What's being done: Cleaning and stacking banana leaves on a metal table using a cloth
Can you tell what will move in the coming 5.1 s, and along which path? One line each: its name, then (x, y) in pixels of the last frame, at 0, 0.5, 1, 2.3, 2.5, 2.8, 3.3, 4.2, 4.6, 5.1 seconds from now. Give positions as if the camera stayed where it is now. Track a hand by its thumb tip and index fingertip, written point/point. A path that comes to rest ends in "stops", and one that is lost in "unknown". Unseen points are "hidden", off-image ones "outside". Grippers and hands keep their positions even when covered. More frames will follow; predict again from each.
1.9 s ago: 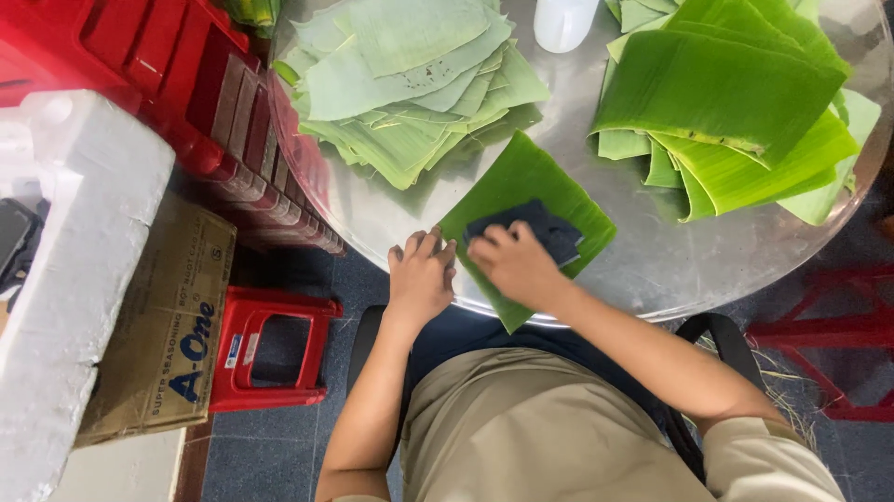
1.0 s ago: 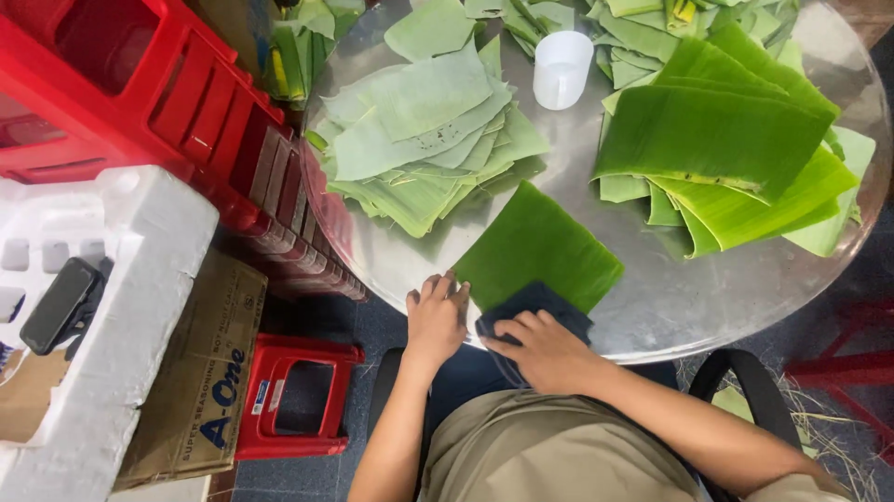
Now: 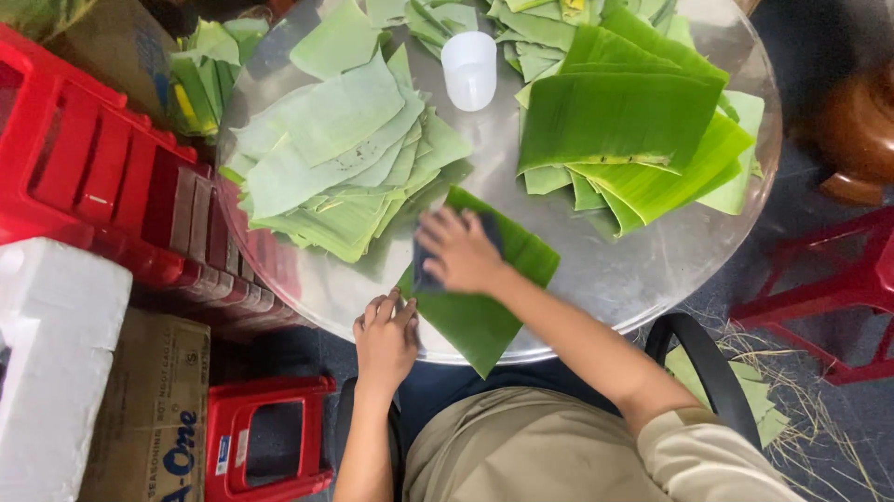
dark blue cloth: (455, 251) (543, 293) (630, 327) (633, 323) (637, 314) (647, 313) (661, 302) (510, 284) (535, 257) (472, 284)
glossy green banana leaf piece: (479, 282) (478, 275) (512, 281) (617, 109) stops
banana leaf piece with pale underside: (345, 112) (345, 112) (345, 112) (349, 105) (346, 107) (353, 110) (517, 280) (493, 298) (493, 298) (514, 283)
left hand: (412, 321)/(413, 309) (429, 301)/(403, 278) (456, 297)/(476, 277) (362, 146)/(369, 152) (366, 144)/(371, 151) (368, 139)/(372, 140) (462, 329)/(466, 330) (491, 340)/(473, 295) (526, 365)/(522, 330) (438, 329)/(430, 315)
right hand: (426, 267)/(419, 235) (510, 313)/(495, 281) (636, 301)/(627, 285) (642, 294)/(626, 283) (650, 284)/(639, 267) (666, 280)/(653, 265) (681, 275)/(668, 261) (526, 253)/(517, 240) (554, 237)/(553, 217) (450, 302)/(432, 290)

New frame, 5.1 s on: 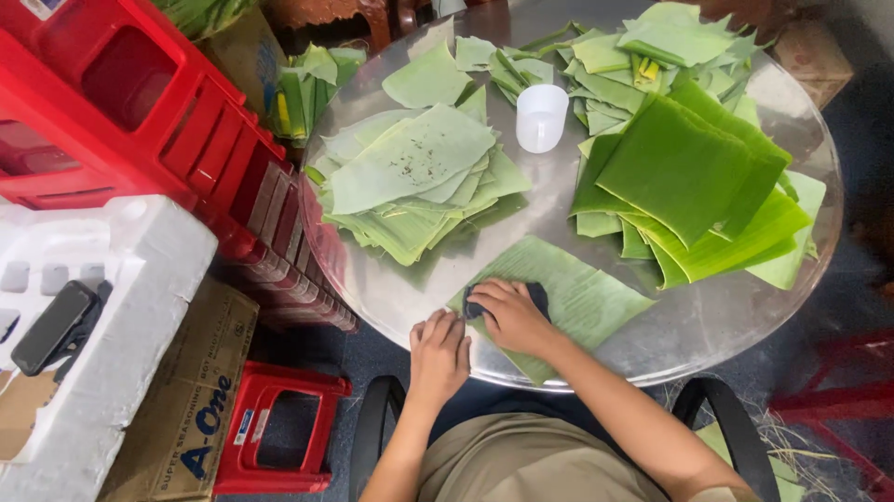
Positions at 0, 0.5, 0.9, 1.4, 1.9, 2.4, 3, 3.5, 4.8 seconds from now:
dark blue cloth: (508, 301) (500, 303) (498, 302) (495, 299) (495, 296) (510, 302) (572, 347) (534, 331) (489, 288)
banana leaf piece with pale underside: (550, 304) (552, 303) (550, 302) (548, 297) (550, 294) (548, 294) (554, 305) (533, 290) (530, 302)
left hand: (470, 335)/(465, 320) (456, 329)/(454, 329) (446, 328)/(449, 318) (444, 329)/(448, 318) (442, 330)/(447, 317) (450, 341)/(454, 311) (481, 332)/(456, 316) (479, 328)/(465, 317) (477, 333)/(444, 285)
right hand: (484, 314)/(469, 299) (487, 323)/(461, 303) (486, 320)/(457, 307) (474, 313)/(448, 294) (473, 311)/(450, 301) (489, 319)/(463, 306) (554, 365)/(524, 362) (510, 346)/(488, 337) (502, 277)/(491, 250)

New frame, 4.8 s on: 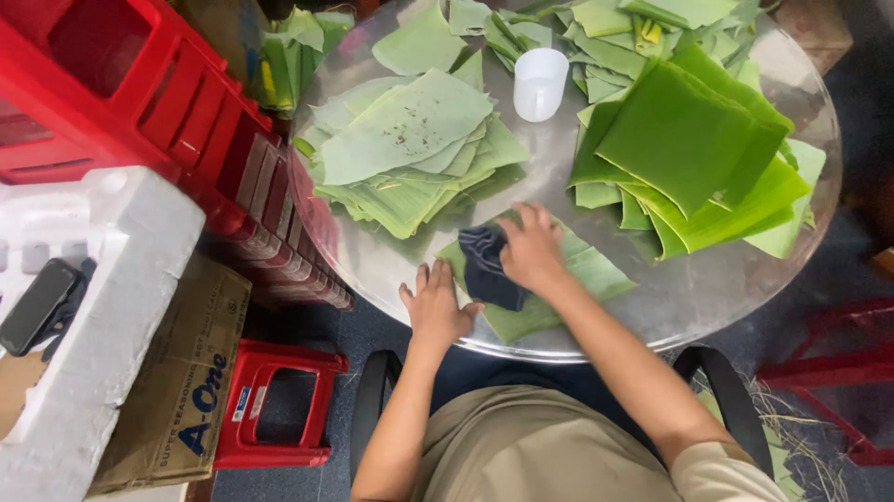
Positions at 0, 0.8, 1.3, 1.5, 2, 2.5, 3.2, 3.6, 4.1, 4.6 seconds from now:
dark blue cloth: (492, 265) (524, 208) (470, 265) (486, 287) (560, 319) (509, 282) (514, 328) (533, 321) (578, 277) (466, 262)
left hand: (481, 311)/(447, 262) (481, 311)/(444, 265) (482, 311)/(445, 265) (482, 312)/(445, 266) (491, 315)/(449, 260) (515, 347)/(473, 289) (514, 348)/(472, 293) (543, 328)/(489, 266) (495, 311)/(481, 276) (471, 303)/(447, 263)
right hand: (505, 254)/(494, 227) (510, 230)/(502, 223) (482, 282)/(464, 278) (499, 298)/(483, 299) (544, 319)/(533, 326) (512, 298)/(497, 286) (514, 339)/(506, 333) (575, 284)/(539, 275) (605, 246)/(582, 236) (463, 279)/(449, 265)

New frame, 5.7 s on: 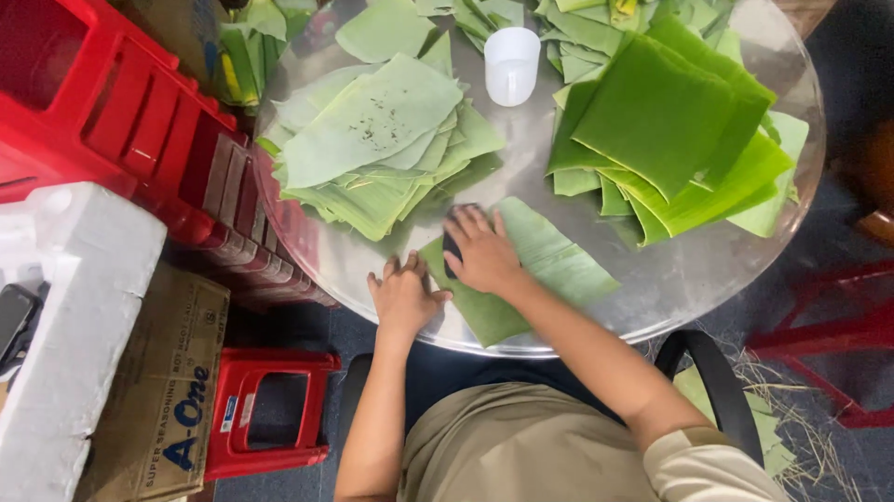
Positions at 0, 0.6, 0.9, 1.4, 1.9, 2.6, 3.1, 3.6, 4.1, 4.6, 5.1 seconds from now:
dark blue cloth: (464, 243) (506, 232) (523, 228) (472, 262) (489, 308) (567, 274) (558, 258) (548, 262) (479, 275) (445, 244) (489, 203)
banana leaf piece with pale underside: (520, 272) (519, 279) (509, 275) (519, 273) (519, 279) (510, 276) (512, 276) (510, 275) (508, 262) stops
left hand: (447, 297)/(425, 262) (450, 297)/(427, 261) (451, 297)/(428, 262) (445, 298)/(426, 262) (457, 306)/(428, 264) (492, 358)/(466, 303) (494, 357)/(466, 304) (491, 360)/(466, 305) (491, 359)/(465, 305) (487, 352)/(469, 309) (492, 345)/(467, 311)
right hand: (445, 257)/(445, 227) (490, 249)/(486, 219) (511, 244)/(509, 213) (463, 270)/(457, 252) (489, 330)/(472, 314) (555, 296)/(551, 263) (551, 277)/(545, 264) (546, 282)/(537, 257) (481, 292)/(468, 277) (451, 256)/(441, 244) (483, 219)/(480, 204)

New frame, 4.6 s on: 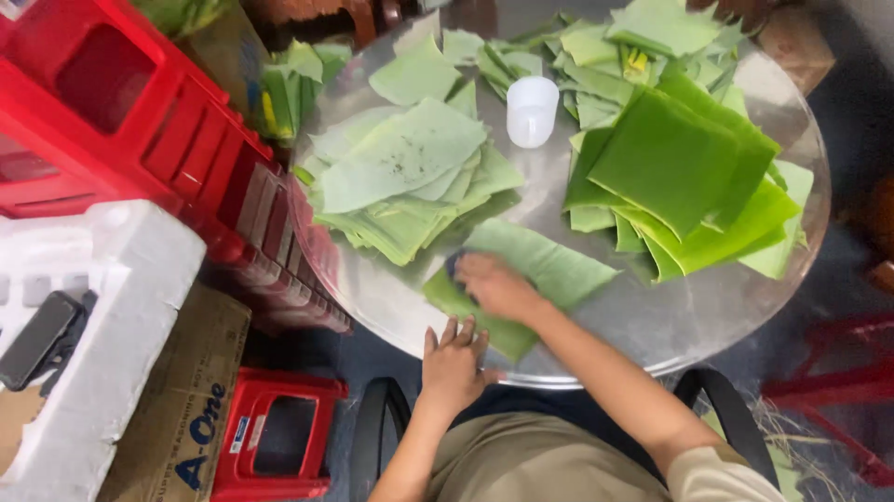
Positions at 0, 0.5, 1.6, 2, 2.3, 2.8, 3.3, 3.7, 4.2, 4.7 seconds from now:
dark blue cloth: (464, 271) (507, 234) (678, 340) (693, 342) (695, 339) (507, 303) (480, 255) (457, 288) (465, 326) (578, 305)
banana leaf piece with pale underside: (520, 284) (520, 291) (534, 296) (560, 286) (551, 277) (512, 297) (519, 294) (522, 285) (520, 284) (515, 288)
left hand: (503, 377)/(486, 333) (508, 369)/(484, 335) (515, 369)/(511, 368) (528, 323)/(531, 327) (453, 264)/(460, 264) (440, 302)/(445, 301) (443, 310)/(448, 302) (443, 311)/(447, 303) (442, 314)/(447, 298) (477, 323)/(446, 295)
right hand: (469, 282)/(460, 271) (500, 248)/(499, 235) (728, 315)/(670, 290) (727, 303)/(701, 286) (718, 310)/(713, 288) (517, 270)/(517, 243) (486, 265)/(476, 254) (465, 303)/(455, 285) (483, 345)/(466, 322) (560, 322)/(546, 298)

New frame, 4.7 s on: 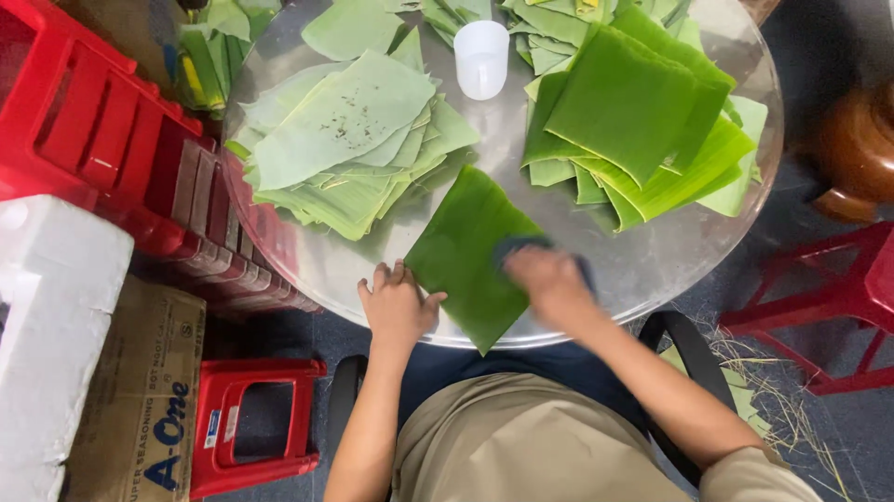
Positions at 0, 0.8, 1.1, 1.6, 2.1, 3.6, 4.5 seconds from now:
dark blue cloth: (542, 268) (547, 264) (543, 261) (545, 261) (553, 253) (562, 250) (436, 265)
left hand: (442, 297)/(408, 271) (503, 278)/(499, 234) (501, 277)/(498, 233) (499, 278)/(498, 232) (500, 278)/(497, 232) (499, 277)/(496, 229) (402, 292)/(409, 288)
right hand: (526, 287)/(509, 264) (530, 257)/(516, 239) (531, 254)/(514, 232) (527, 257)/(512, 235) (528, 256)/(507, 243) (524, 262)/(504, 259) (426, 274)/(407, 257)

